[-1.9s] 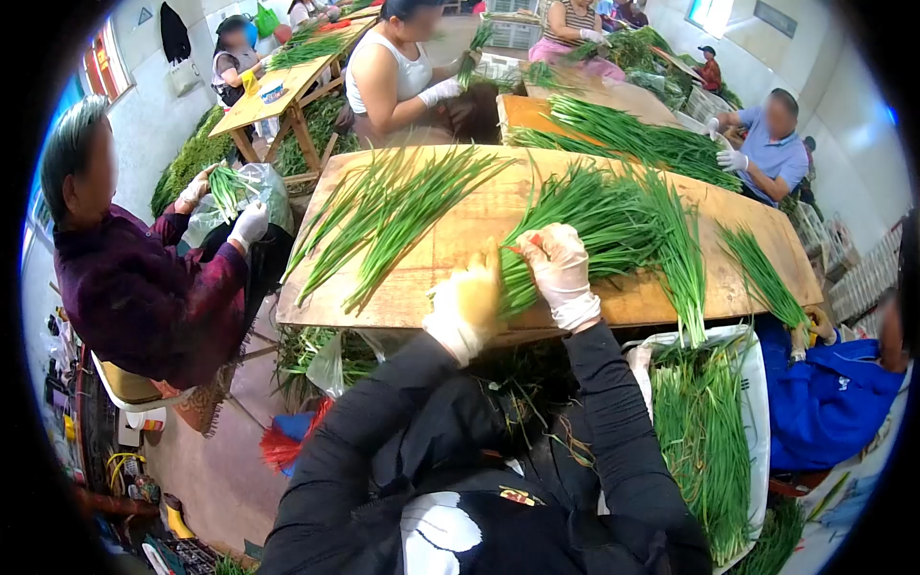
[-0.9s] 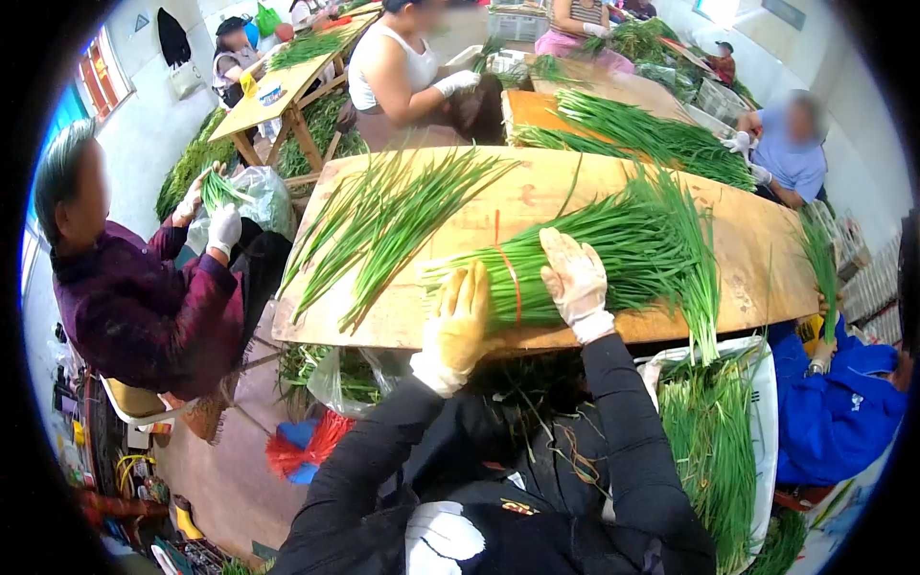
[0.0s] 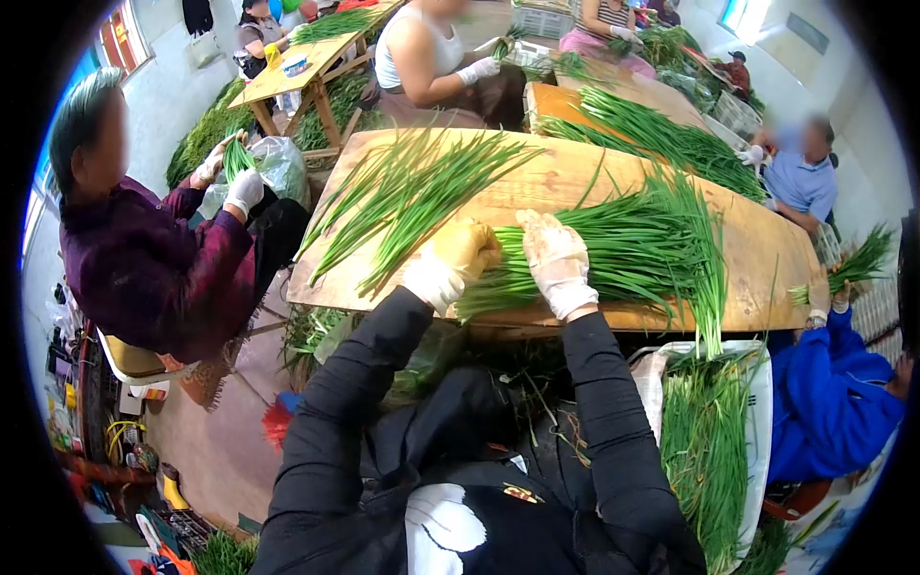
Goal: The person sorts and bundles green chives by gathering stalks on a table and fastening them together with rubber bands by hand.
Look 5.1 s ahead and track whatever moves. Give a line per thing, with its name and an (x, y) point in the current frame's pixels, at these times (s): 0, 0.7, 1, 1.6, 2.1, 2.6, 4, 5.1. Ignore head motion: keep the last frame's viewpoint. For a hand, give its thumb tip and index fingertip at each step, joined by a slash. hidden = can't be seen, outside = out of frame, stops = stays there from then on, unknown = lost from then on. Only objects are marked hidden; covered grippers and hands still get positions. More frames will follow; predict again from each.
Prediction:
large tied chive bundle: (578, 256) (569, 256) (571, 255) (579, 256) (586, 255) (598, 248) (620, 272) (601, 255)
left hand: (489, 257)/(490, 250) (455, 435)/(493, 372) (470, 262)/(477, 230) (473, 257)/(481, 246) (485, 279)/(497, 270) (533, 268)/(517, 205) (530, 292)/(525, 243) (529, 320)/(510, 237)
right hand: (526, 238)/(523, 213) (501, 257)/(498, 236) (501, 253)/(503, 245) (822, 341)/(817, 289) (535, 264)/(536, 242) (527, 207)/(543, 217) (564, 231)/(553, 239) (620, 242)/(629, 216)

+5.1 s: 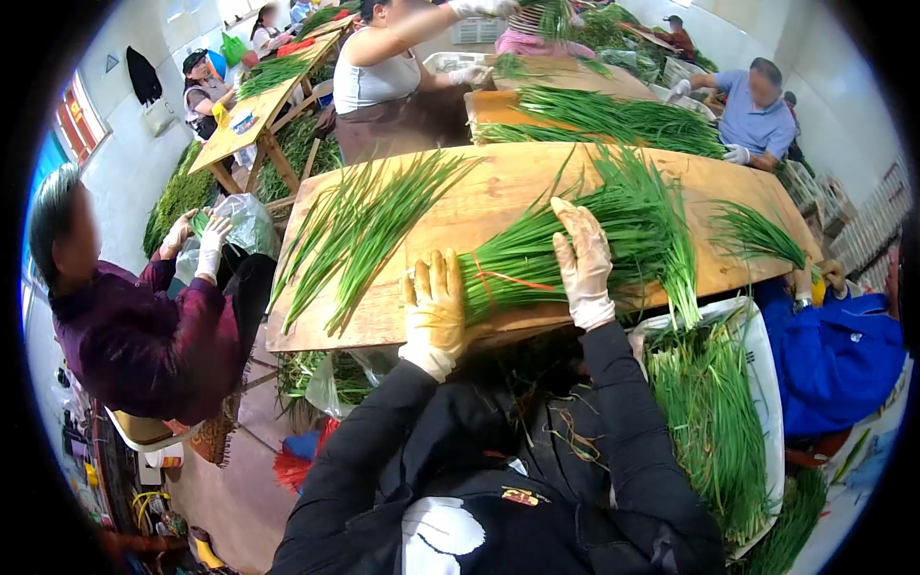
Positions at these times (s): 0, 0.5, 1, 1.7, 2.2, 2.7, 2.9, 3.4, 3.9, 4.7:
large tied chive bundle: (539, 252) (547, 253) (550, 255) (566, 249) (560, 245) (556, 260) (546, 278) (494, 284) (490, 286) (498, 260)
left hand: (487, 328)/(448, 253) (486, 326)/(449, 255) (474, 324)/(448, 242) (471, 322)/(464, 242) (463, 316)/(461, 234) (494, 300)/(464, 256) (465, 366)/(470, 330) (388, 304)/(389, 284) (403, 342)/(406, 269) (439, 314)/(407, 238)
right hand: (554, 234)/(558, 207) (513, 275)/(525, 262) (568, 319)/(550, 319) (629, 278)/(638, 273) (650, 317)/(639, 319) (572, 308)/(527, 302) (557, 325)/(543, 289) (493, 354)/(500, 329) (534, 299)/(503, 234) (447, 303)/(424, 267)

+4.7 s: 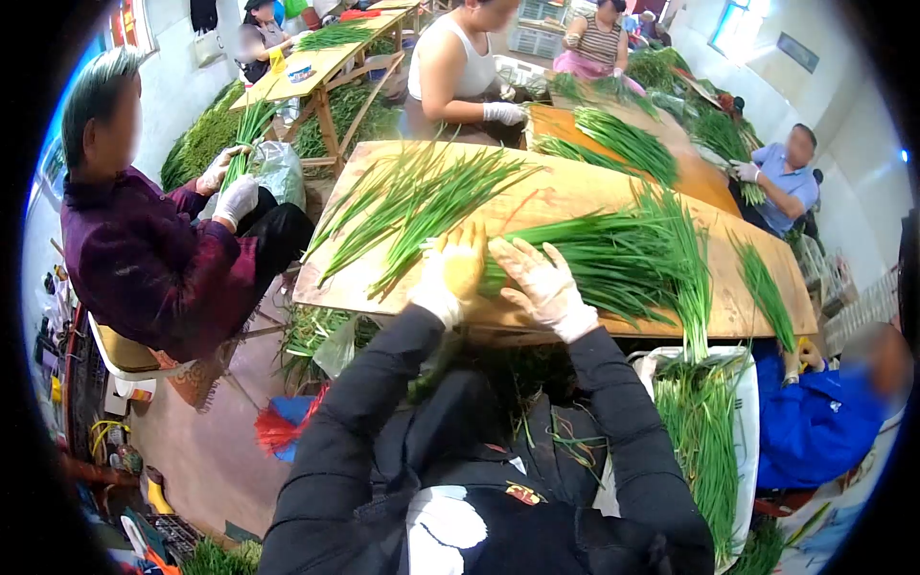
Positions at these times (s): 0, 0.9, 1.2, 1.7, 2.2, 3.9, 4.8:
large tied chive bundle: (561, 262) (551, 284) (547, 285) (551, 285) (547, 285) (561, 283) (584, 290)
left hand: (490, 300)/(479, 221) (520, 288)/(510, 248) (450, 280)/(453, 262) (451, 253)/(452, 254) (454, 263)/(456, 249) (486, 346)/(500, 322) (511, 341)/(488, 262)
right hand: (503, 291)/(494, 252) (532, 244)/(522, 239) (529, 245)/(521, 244) (511, 252)/(506, 250) (476, 262)/(479, 254) (519, 255)/(525, 248) (500, 249)/(509, 258)

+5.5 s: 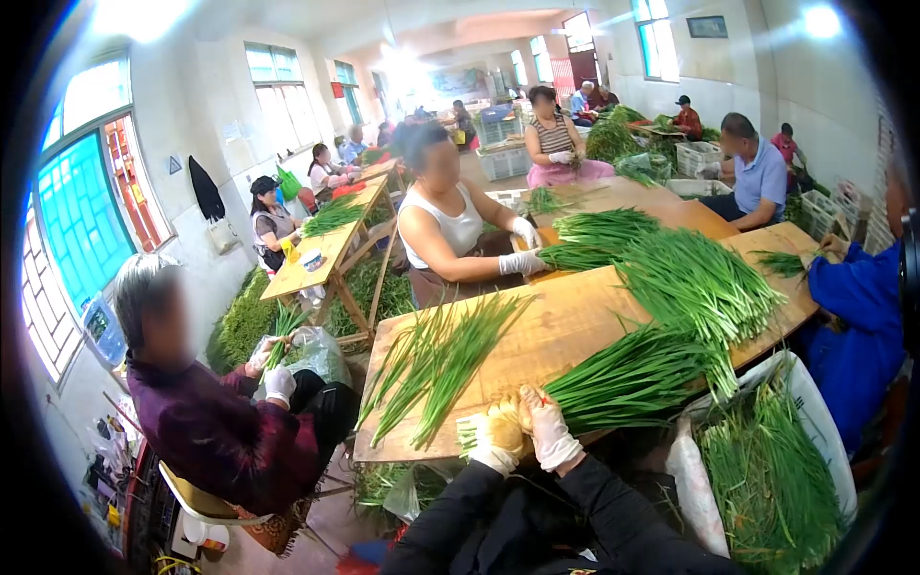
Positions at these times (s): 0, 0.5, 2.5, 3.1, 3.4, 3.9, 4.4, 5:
large tied chive bundle: (589, 392) (607, 383) hidden hidden hidden hidden hidden hidden
bundle of red ties: (368, 558) (368, 558) (368, 558) (368, 558) (368, 558) (368, 558) (330, 535) (349, 548)
left hand: (529, 426)/(518, 399) (522, 454)/(509, 397) (550, 413)/(561, 382) (592, 514)/(601, 500) (519, 523)/(523, 515) (384, 574)/outside (386, 558)/(398, 558) (386, 564)/(401, 568)
right hand: (522, 388)/(521, 403) (588, 438)/(553, 371) unknown

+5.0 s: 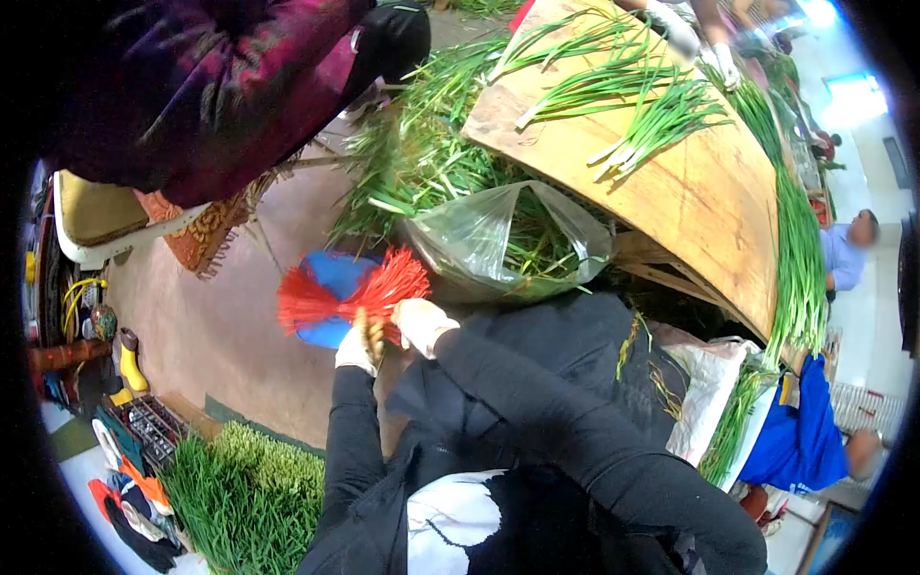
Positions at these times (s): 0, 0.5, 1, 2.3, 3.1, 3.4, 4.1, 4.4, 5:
bundle of red ties: (349, 303) (354, 301) (359, 299) (422, 348) stops
single red tie: hidden (494, 328) (816, 266) (748, 242) (742, 263) (735, 251) (764, 276) stops
small bunch of chives: (657, 126) (657, 126) (657, 126) (657, 126) (657, 126) (657, 126) (773, 131) (824, 221) (820, 225)
left hand: (356, 307)/(372, 317) (350, 313)/(345, 298) (342, 299)/(352, 319) (740, 257)/(736, 242) (703, 195)/(708, 181) (685, 182)/(707, 144) (791, 181)/(778, 178) (789, 262)/(795, 258) (792, 270)/(789, 233)
right hand: (395, 319)/(400, 328) (562, 345)/(563, 367) (775, 274)/(763, 250) (759, 256)/(760, 244) (782, 278)/(789, 255) (739, 273)/(748, 248) (766, 265)/(771, 232) (848, 244)/(838, 218) (814, 234)/(810, 219)

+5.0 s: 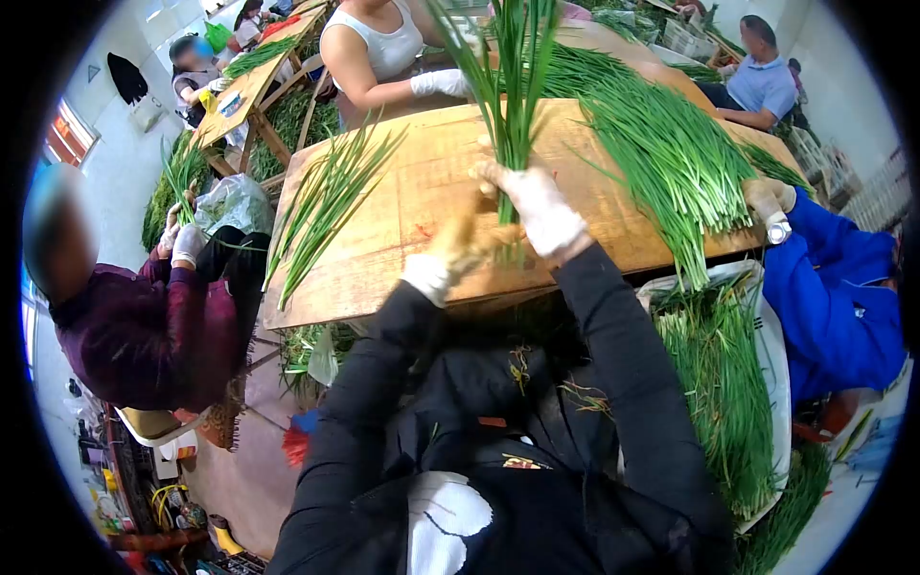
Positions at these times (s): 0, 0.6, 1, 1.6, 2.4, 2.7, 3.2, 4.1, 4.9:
small bunch of chives: (513, 137) (486, 196) (496, 216) (497, 200) (516, 200) stops
thick bunch of chives: (670, 208) (670, 208) (670, 208) (670, 208) (657, 198) (645, 195) (632, 213) (619, 246) (605, 234)
few loose chive stalks: hidden hidden hidden hidden hidden hidden hidden (695, 222) (678, 241)
left hand: (500, 222)/(492, 186) (449, 245)/(443, 214) (473, 260)/(473, 228) (523, 284)/(520, 239) (604, 229)/(601, 222) (657, 235)/(652, 252) (660, 256)/(662, 265) (625, 311)/(631, 313) (611, 273)/(613, 283)
right hand: (483, 167)/(484, 155) (466, 212)/(481, 198) (528, 218)/(533, 206) (543, 239)/(538, 225) (664, 272)/(699, 259) (671, 268)/(677, 266) (650, 217)/(649, 194) (718, 244)/(719, 228) (701, 275)/(685, 286)

